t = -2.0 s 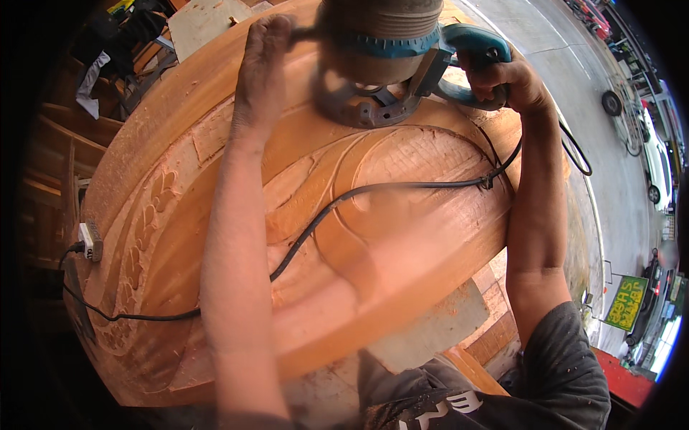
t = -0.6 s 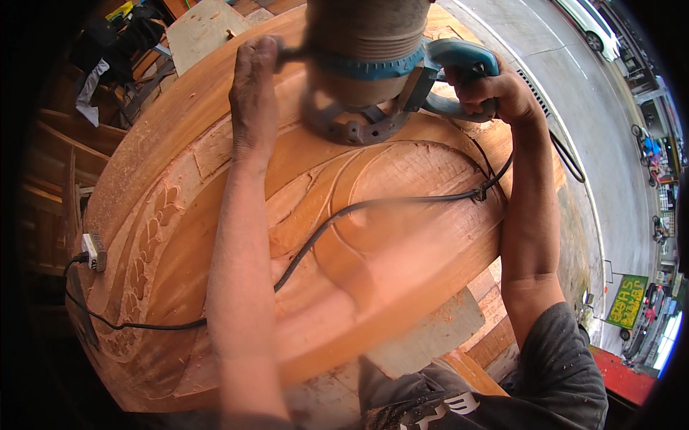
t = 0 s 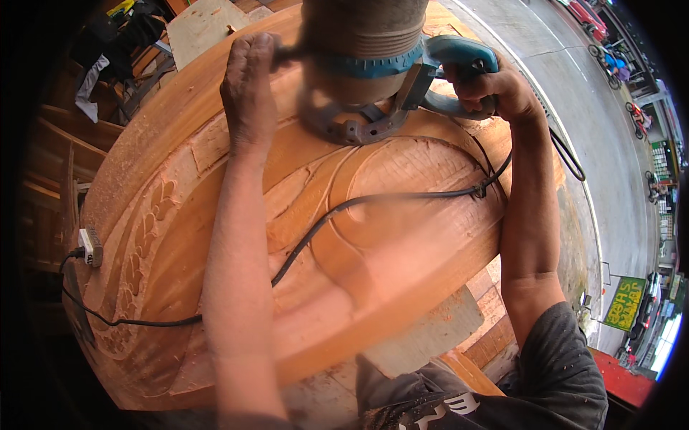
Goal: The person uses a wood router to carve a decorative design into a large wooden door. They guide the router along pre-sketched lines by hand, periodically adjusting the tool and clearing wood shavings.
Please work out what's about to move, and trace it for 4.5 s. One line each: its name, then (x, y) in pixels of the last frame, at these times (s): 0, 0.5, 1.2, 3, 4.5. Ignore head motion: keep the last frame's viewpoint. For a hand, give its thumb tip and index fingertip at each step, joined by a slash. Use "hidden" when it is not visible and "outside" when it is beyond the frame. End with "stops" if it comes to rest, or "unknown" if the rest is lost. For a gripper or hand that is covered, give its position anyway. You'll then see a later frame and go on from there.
teal and gray wood router: (361, 73) (349, 65) (346, 61) (333, 55) (324, 47)
left hand: (261, 41)/(279, 40) (254, 35)/(268, 24) (252, 34)/(262, 19) (245, 31)/(249, 18) (233, 28)/(249, 19)
right hand: (467, 94)/(453, 78) (459, 82)/(437, 67) (451, 80)/(435, 67) (434, 67)/(422, 57) (423, 59)/(410, 49)

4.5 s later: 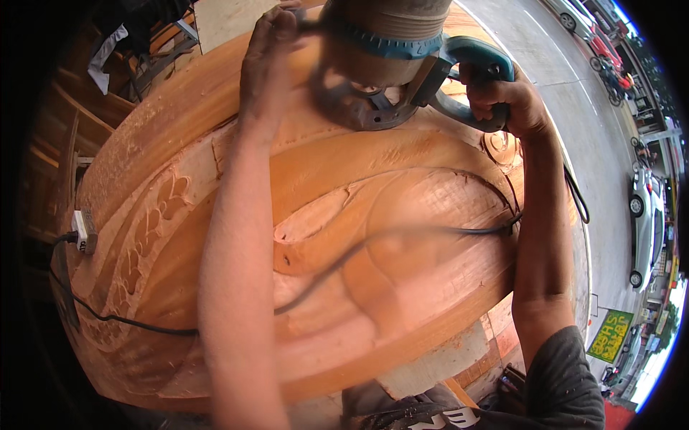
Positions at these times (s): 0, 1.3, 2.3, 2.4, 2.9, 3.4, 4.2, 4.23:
teal and gray wood router: (379, 58) (391, 77) (401, 87) (403, 86) (399, 90) (391, 82) stops
left hand: (284, 15)/(297, 9) (284, 26)/(296, 20) (298, 32)/(308, 27) (300, 33)/(308, 28) (297, 36)/(307, 32) (293, 31)/(302, 25) (290, 20)/(298, 16) (288, 20)/(298, 16)
right hand: (477, 92)/(462, 77) (491, 120)/(475, 101) (499, 130)/(483, 109) (502, 131)/(484, 111) (500, 131)/(483, 111) (494, 125)/(479, 106) (490, 118)/(475, 104) (490, 117)/(475, 103)

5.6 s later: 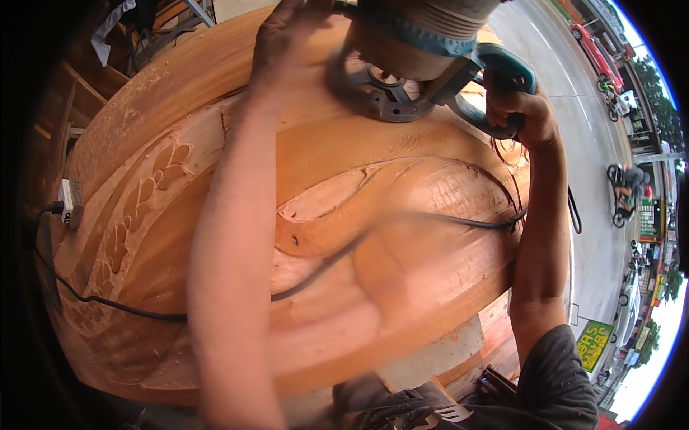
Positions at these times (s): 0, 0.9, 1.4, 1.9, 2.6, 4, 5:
teal and gray wood router: (407, 52) (415, 68) (420, 74) (424, 76) (416, 79) (418, 83) (412, 73)
left hand: outside outside (317, 11)/(327, 5) (327, 10)/(339, 10) (320, 8)/(338, 14) (305, 11)/(329, 14) outside/(336, 2)
right hand: (500, 98)/(485, 82) (507, 117)/(494, 103) (509, 126)/(495, 108) (511, 126)/(496, 109) (509, 131)/(494, 111) (509, 135)/(495, 116) (503, 124)/(490, 106)

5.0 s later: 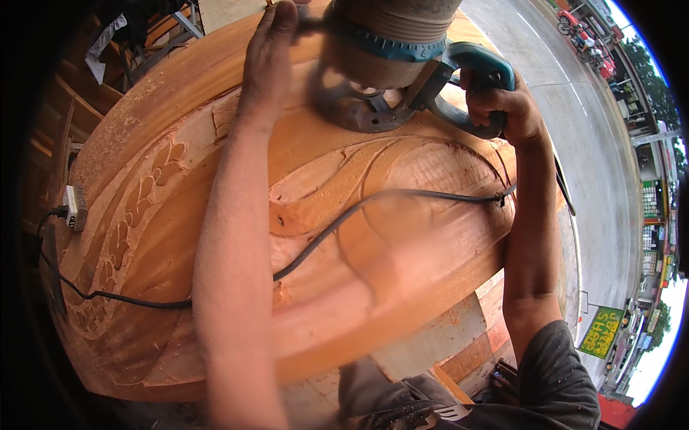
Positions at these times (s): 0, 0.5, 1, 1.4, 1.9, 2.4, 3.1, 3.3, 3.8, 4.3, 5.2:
teal and gray wood router: (380, 59) (376, 54) (373, 50) (372, 45) (368, 45) (370, 55) (375, 60) (372, 58) (364, 53) (359, 48) (358, 55)
left hand: (282, 0)/(308, 4) outside outside outside outside outside/(291, 4) outside/(297, 6) outside/(294, 8) outside/(292, 4) outside (259, 11)/(272, 6)
right hand: (477, 98)/(463, 83) (472, 95)/(460, 80) (467, 91)/(454, 75) (465, 85)/(452, 70) (463, 84)/(452, 70) (466, 93)/(453, 78) (474, 99)/(462, 86) (469, 96)/(459, 83) (461, 90)/(452, 80) (454, 86)/(445, 74) (456, 94)/(444, 78)

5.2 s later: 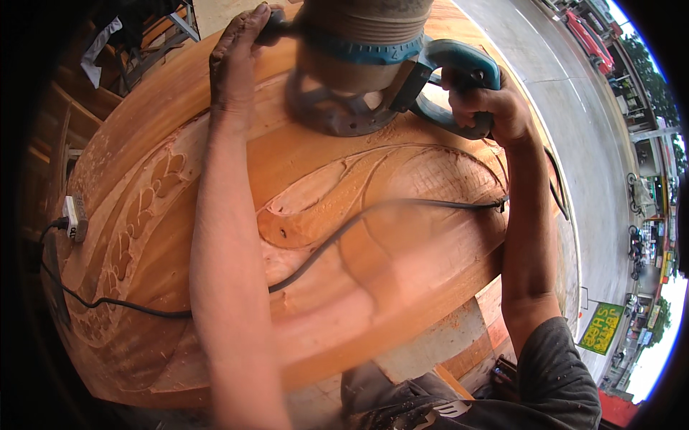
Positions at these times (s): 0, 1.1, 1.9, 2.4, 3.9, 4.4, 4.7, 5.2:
teal and gray wood router: (357, 61) (371, 67) (378, 69) (377, 73) (363, 70) (359, 63) (359, 62) (351, 54)
left hand: (255, 16)/(268, 10) (273, 17)/(286, 14) (281, 21)/(293, 20) (274, 21)/(291, 19) (265, 8)/(285, 5) (258, 4)/(282, 5) (261, 11)/(284, 12) (261, 10)/(278, 6)
right hand: (457, 101)/(445, 84) (468, 110)/(455, 92) (473, 114)/(460, 97) (475, 116)/(462, 99) (465, 108)/(453, 93) (464, 102)/(449, 89) (460, 99)/(449, 88) (450, 97)/(437, 82)

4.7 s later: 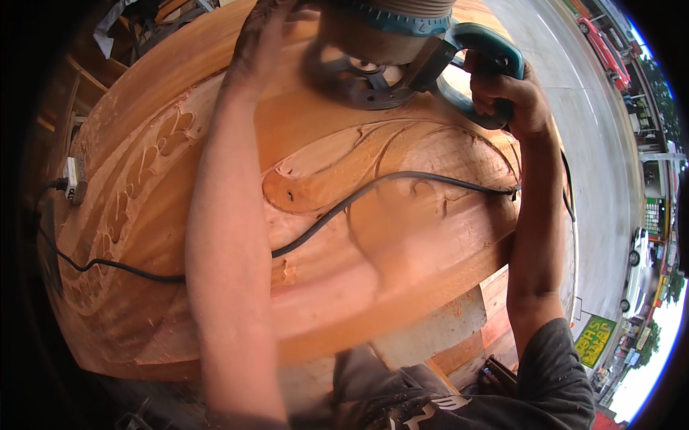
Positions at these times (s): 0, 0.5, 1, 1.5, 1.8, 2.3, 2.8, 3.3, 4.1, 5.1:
teal and gray wood router: (383, 34) (376, 26) (376, 28) (372, 35) (374, 36) (385, 45) (385, 43) (379, 38) (373, 28) (360, 17)
right hand: (481, 81)/(470, 70) (472, 78)/(459, 63) (469, 78)/(458, 62) (471, 80)/(460, 67) (475, 84)/(463, 69) (483, 96)/(467, 79) (483, 97)/(470, 79) (474, 91)/(464, 76) (471, 76)/(462, 66) (459, 58)/(448, 47)

